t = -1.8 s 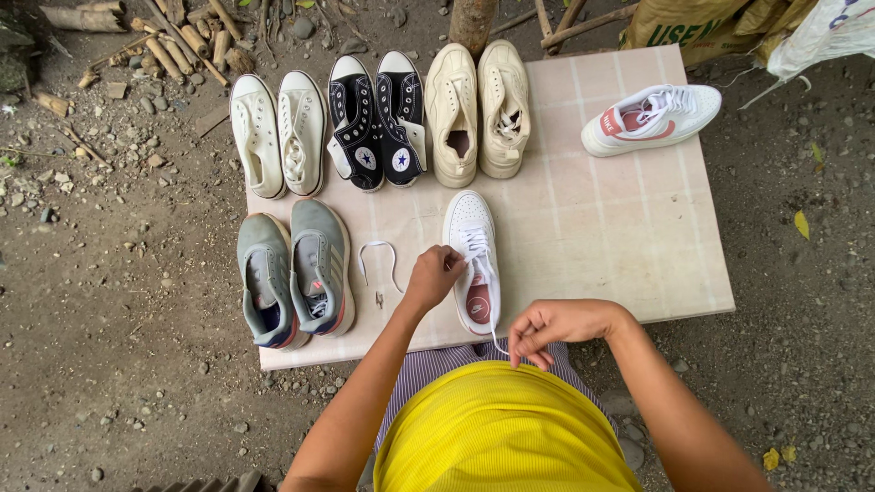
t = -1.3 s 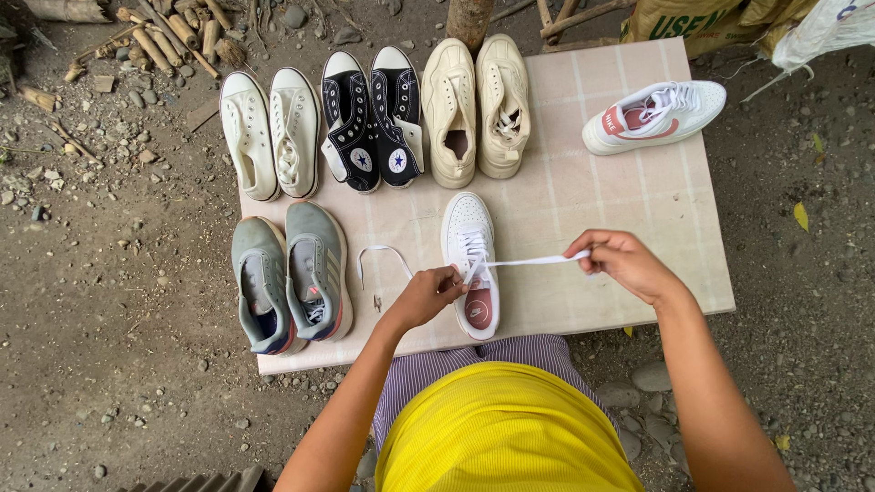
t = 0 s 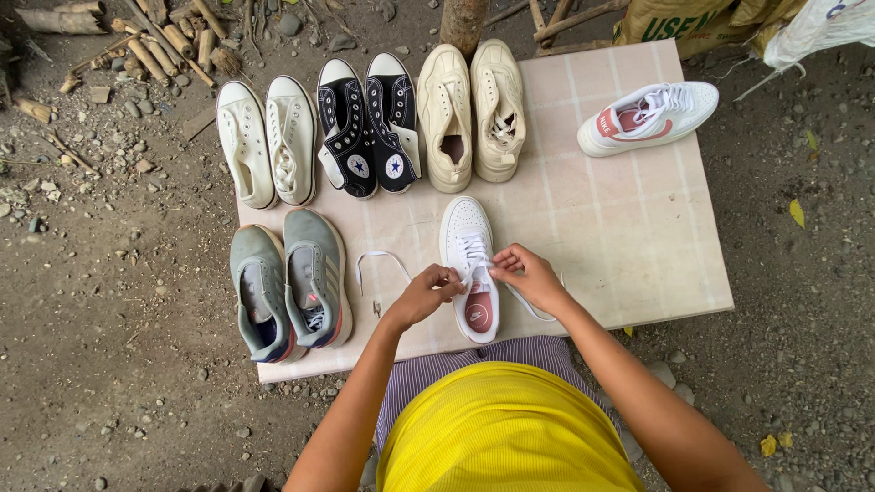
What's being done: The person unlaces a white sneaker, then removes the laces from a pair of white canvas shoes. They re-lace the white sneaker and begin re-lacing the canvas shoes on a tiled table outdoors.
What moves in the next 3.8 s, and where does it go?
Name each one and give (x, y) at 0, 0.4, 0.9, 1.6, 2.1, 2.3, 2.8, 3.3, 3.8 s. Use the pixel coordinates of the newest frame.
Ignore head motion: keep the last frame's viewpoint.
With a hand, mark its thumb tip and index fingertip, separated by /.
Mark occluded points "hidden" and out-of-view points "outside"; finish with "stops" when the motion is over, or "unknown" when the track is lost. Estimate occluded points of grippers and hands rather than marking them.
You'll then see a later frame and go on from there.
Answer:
white shoelace: (473, 265) (474, 262) (475, 261) (690, 291) (619, 283) (551, 245) (481, 252) stops
left hand: (460, 287)/(459, 290) (444, 282)/(445, 289) (421, 270)/(426, 276) (669, 280)/(667, 295) (655, 291)/(645, 283) (565, 219)/(565, 215) (473, 269)/(473, 257) (485, 278)/(487, 263) (484, 274)/(483, 266)
right hand: (495, 274)/(499, 266) (508, 263)/(506, 263) (542, 263)/(536, 268) (769, 302)/(727, 298) (646, 334)/(640, 328) (592, 316)/(579, 315) (510, 255)/(508, 250) (500, 262)/(502, 260) (488, 280)/(510, 254)

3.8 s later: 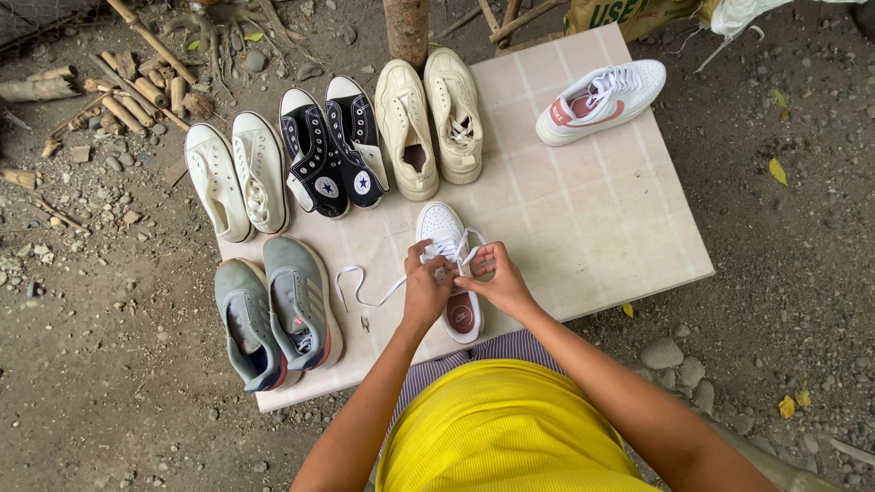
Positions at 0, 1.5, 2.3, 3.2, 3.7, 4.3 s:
white shoelace: (450, 254) (435, 263) (435, 263) (441, 259) (442, 261) (427, 269)
left hand: (454, 275)/(452, 268) (442, 281)/(434, 282) (454, 294)/(437, 280) (449, 287)/(445, 280) (449, 288)/(444, 282) (397, 317)/(397, 316)
right hand: (459, 281)/(478, 253) (455, 272)/(457, 264) (456, 267)/(458, 258) (457, 260)/(471, 256) (461, 277)/(465, 260) (461, 281)/(470, 255)

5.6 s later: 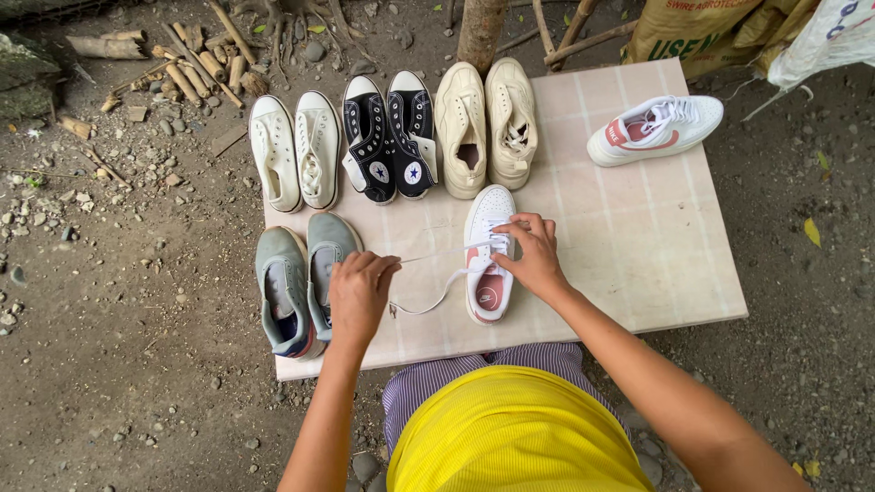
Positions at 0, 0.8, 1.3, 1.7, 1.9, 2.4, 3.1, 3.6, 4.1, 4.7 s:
white sneaker with pink swoosh: (489, 254) (485, 274) (485, 274) (485, 274) (485, 274) (486, 257) (496, 246) stops
white shoelace: (458, 257) (322, 304) (265, 356) (342, 342) (285, 319) (468, 255) (493, 238) (496, 236) (498, 235) (519, 249)
left hand: (397, 267)/(393, 262) (254, 329)/(247, 321) (185, 400)/(165, 389) (188, 385)/(168, 366) (164, 345)/(156, 341) (467, 249)/(462, 245) (484, 249)/(486, 244) (487, 245)/(490, 241) (502, 259)/(496, 229) (494, 257)/(477, 225)
right hand: (493, 259)/(495, 230) (312, 303)/(314, 303) (246, 368)/(240, 373) (215, 386)/(205, 383) (292, 318)/(278, 284) (495, 252)/(493, 246) (502, 252)/(502, 245) (500, 254)/(500, 247) (506, 253)/(507, 248) (633, 231)/(639, 231)

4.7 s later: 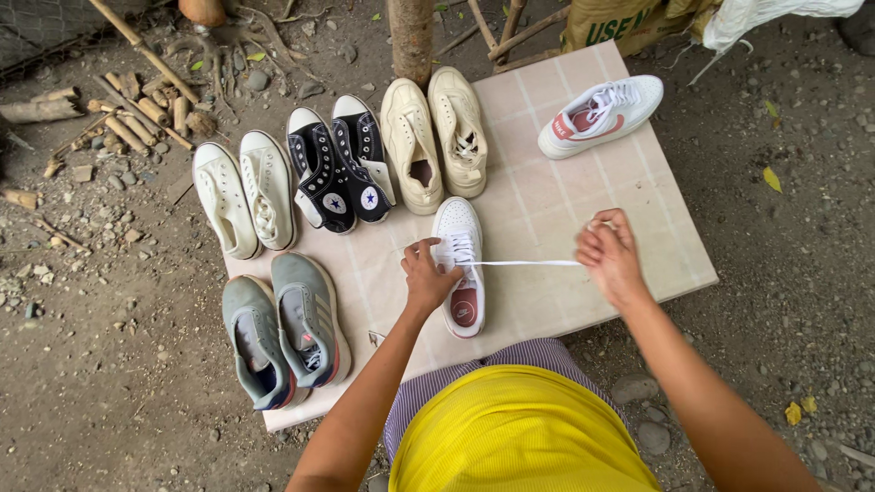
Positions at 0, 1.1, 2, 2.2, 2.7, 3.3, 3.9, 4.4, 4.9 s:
white sneaker with pink swoosh: (461, 267) (465, 270) (462, 269) (462, 270) (463, 267) (464, 270) (460, 270) (458, 274) (477, 291)
white shoelace: (481, 261) (472, 274) (465, 264) (463, 263) (467, 266) (470, 271) (463, 266) (461, 275) (469, 276)
left hand: (460, 272)/(437, 241) (464, 283)/(448, 257) (453, 259)/(447, 264) (451, 256)/(456, 262) (467, 282)/(448, 253) (465, 287)/(447, 260) (459, 298)/(441, 279) (443, 311)/(442, 308) (378, 295)/(376, 290)
right hand: (590, 225)/(596, 225) (492, 279)/(492, 286) (473, 289)/(491, 285) (468, 280)/(487, 276) (479, 301)/(493, 290) (483, 318)/(485, 311) (480, 286)/(489, 264) (484, 330)/(502, 318) (552, 274)/(545, 277)

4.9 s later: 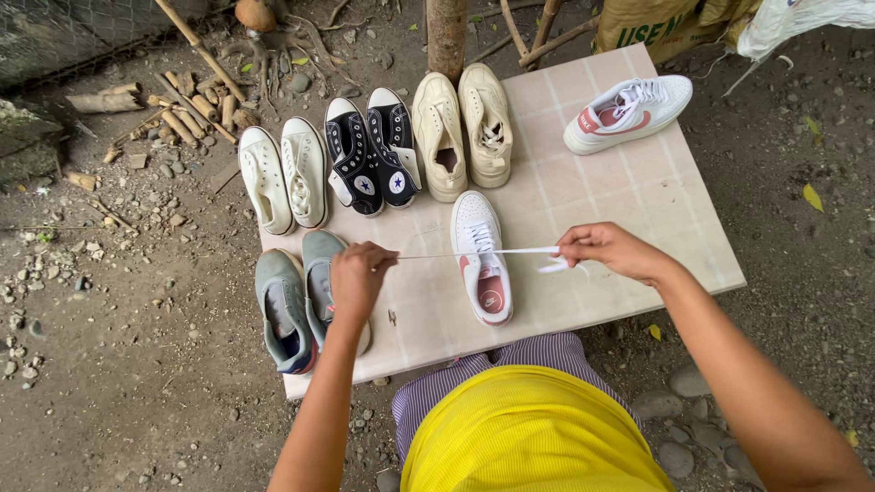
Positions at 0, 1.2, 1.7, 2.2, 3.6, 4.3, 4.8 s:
white sneaker with pink swoosh: (481, 257) (481, 257) (481, 257) (481, 257) (497, 249) (494, 251) (486, 259)
white shoelace: (484, 250) (776, 294) (764, 302) (534, 227) (495, 241) (477, 264) (486, 257)
left hand: (395, 263)/(394, 258) (764, 297)/(769, 286) (759, 300)/(748, 289) (546, 219)/(541, 202) (506, 264)/(506, 255) (401, 302)/(394, 307) (475, 260)/(470, 255)
right hand: (566, 253)/(559, 256) (805, 303)/(794, 296) (775, 313)/(786, 305) (636, 225)/(640, 216) (515, 260)/(526, 250) (508, 263)/(519, 245) (500, 250)/(506, 261)

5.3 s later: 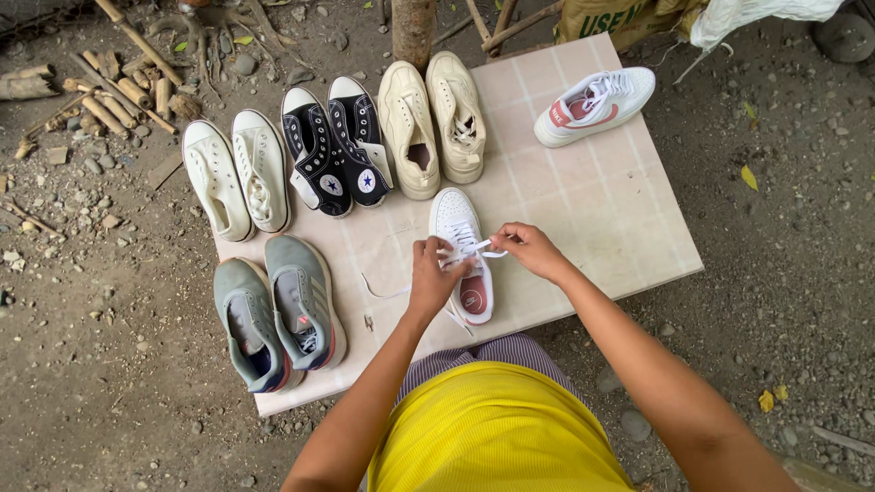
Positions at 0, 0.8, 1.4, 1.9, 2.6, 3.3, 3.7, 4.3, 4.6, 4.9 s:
white shoelace: (463, 251) (448, 270) (460, 256) (405, 277) (326, 384) (452, 263) stops
left hand: (469, 262)/(449, 248) (393, 326)/(382, 319) (451, 267)/(444, 264) (360, 269)/(366, 262) (283, 386)/(275, 375) (457, 283)/(438, 263) (460, 289)/(449, 283) (461, 282)/(450, 279) stops
right hand: (493, 240)/(493, 245) (484, 273)/(498, 238) (478, 279)/(491, 244) (415, 285)/(412, 268) (287, 376)/(297, 379) (438, 223)/(437, 215) (452, 254)/(451, 249) (448, 260)/(451, 253) (447, 261)/(451, 250) (453, 263)/(453, 251)

